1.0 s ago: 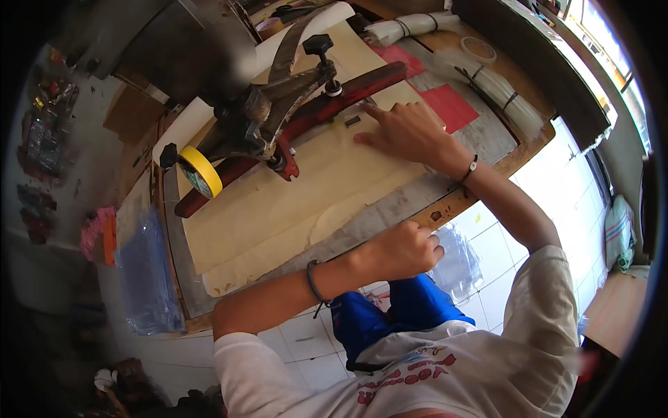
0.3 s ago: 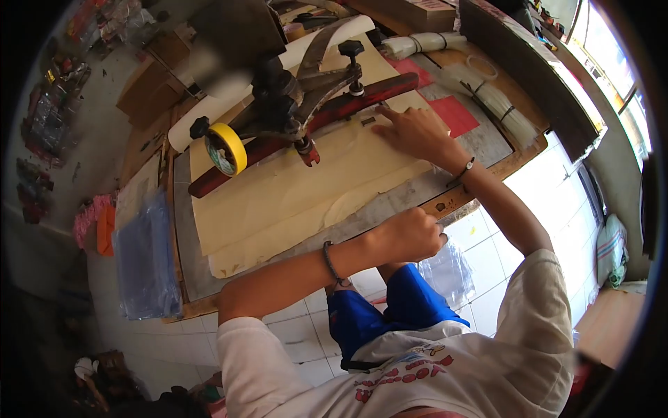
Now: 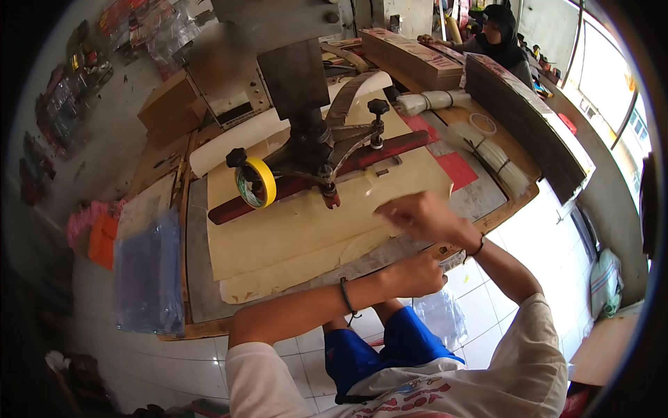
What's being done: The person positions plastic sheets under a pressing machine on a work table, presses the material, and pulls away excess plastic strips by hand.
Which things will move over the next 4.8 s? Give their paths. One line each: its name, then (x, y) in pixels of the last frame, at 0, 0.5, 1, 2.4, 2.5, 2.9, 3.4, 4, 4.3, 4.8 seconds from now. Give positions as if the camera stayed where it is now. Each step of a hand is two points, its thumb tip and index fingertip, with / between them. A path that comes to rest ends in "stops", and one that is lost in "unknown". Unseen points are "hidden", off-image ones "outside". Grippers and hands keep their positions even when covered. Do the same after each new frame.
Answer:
left hand: (427, 280)/(428, 276) (415, 308)/(414, 306) stops
right hand: (391, 219)/(380, 213) (301, 296)/(297, 293) stops

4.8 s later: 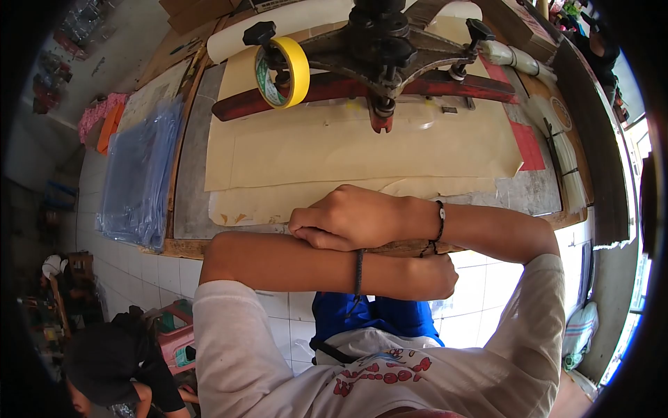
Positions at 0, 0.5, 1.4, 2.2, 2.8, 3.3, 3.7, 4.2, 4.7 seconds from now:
left hand: (428, 282)/(427, 280) (426, 281)/(426, 280) (427, 284)/(427, 280) (432, 282)/(428, 279) (438, 275)/(435, 275) (430, 282)/(426, 277) (452, 293)/(448, 284) (360, 134)/(350, 129) (349, 120)/(343, 99)
right hand: (306, 236)/(303, 231) (307, 237)/(303, 232) (308, 236)/(304, 232) (308, 236)/(304, 234) (309, 238)/(306, 233) (310, 237)/(305, 234) (391, 178)/(387, 172) (466, 132)/(467, 121) (458, 136)/(458, 104)

